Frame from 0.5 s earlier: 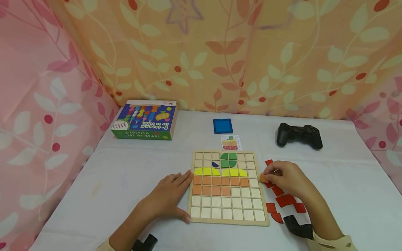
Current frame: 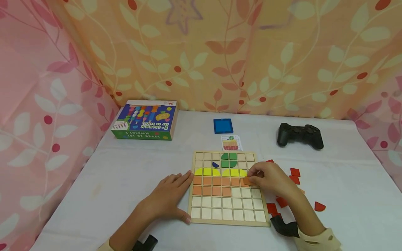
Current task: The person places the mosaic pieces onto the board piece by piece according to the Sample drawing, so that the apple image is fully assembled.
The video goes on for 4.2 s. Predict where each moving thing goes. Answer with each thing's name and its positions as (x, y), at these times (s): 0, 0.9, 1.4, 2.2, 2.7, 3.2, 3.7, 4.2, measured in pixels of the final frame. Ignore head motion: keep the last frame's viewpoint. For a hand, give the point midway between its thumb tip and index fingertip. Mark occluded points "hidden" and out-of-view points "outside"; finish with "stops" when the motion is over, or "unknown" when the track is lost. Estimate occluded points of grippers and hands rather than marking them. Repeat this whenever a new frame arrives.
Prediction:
orange square tile: (247, 181) (237, 192) stops
orange square tile: (302, 192) (302, 192) (299, 192) (295, 190) (285, 185) (257, 184) (246, 191) (246, 193)
right hand: (248, 180) (249, 193) (301, 190) (296, 189) (285, 185) (256, 184) (245, 191) (256, 175)

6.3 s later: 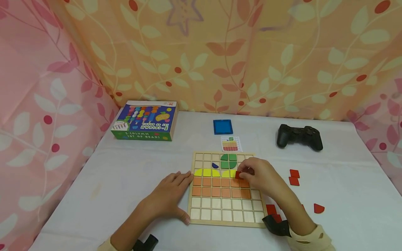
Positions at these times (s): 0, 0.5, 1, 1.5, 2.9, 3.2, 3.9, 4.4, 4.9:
red square tile: (239, 175) (212, 183) (194, 201) stops
red square tile: (267, 185) (267, 185) (267, 185) (267, 185) (266, 183) (264, 181) (241, 182) (214, 193) (205, 202)
right hand: (238, 176) (211, 185) (193, 202) (192, 208) (267, 185) (264, 182) (240, 182) (212, 192) (204, 204)

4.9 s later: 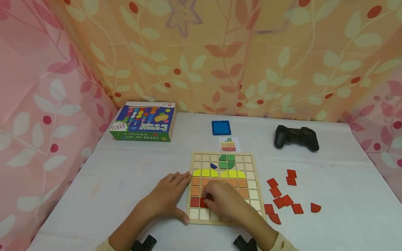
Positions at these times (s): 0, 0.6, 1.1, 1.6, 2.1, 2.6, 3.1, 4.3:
red square tile: (273, 183) (273, 183) (272, 181) (268, 182) (266, 183) (254, 185) (243, 186) (214, 202)
right hand: (203, 203) (225, 198) (273, 185) (270, 184) (268, 184) (255, 186) (244, 187) (211, 204)

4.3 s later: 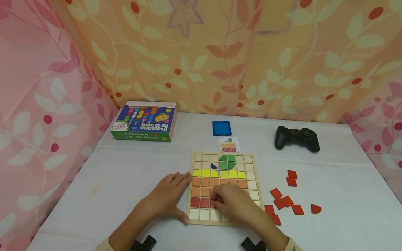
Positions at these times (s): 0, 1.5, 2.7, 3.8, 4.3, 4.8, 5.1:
red square tile: (276, 193) (275, 191) (242, 191) (225, 203) stops
red square tile: (291, 182) (291, 182) (291, 182) hidden (289, 181) (279, 190) (269, 190)
right hand: (212, 205) (272, 194) (240, 191) (262, 183) (288, 183) (279, 189) (269, 189)

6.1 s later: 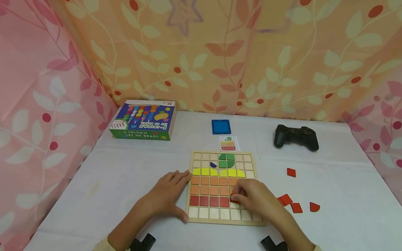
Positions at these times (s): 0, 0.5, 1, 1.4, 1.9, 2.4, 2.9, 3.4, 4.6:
red square tile: (291, 172) (291, 172) (291, 172) (291, 172) (290, 174) (276, 177) (255, 196) (245, 202) (245, 203)
right hand: (233, 198) (230, 202) (242, 190) (288, 171) (291, 178) (277, 182) (254, 199) (244, 206) (275, 222)

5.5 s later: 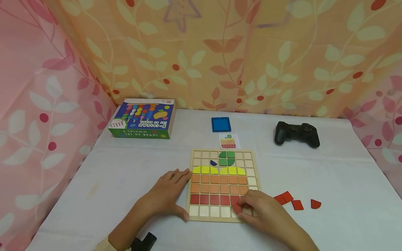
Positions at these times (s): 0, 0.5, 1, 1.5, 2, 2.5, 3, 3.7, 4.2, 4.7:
red quarter-circle tile: (237, 208) (206, 209) (193, 209) stops
red square tile: (269, 205) (269, 205) (269, 205) (269, 205) (269, 205) (269, 204) (269, 202) (238, 203) (215, 209) (203, 210)
right hand: (238, 213) (208, 214) (194, 215) (203, 216) (261, 203) (267, 209) (268, 206) (236, 207) (213, 213) (204, 215)

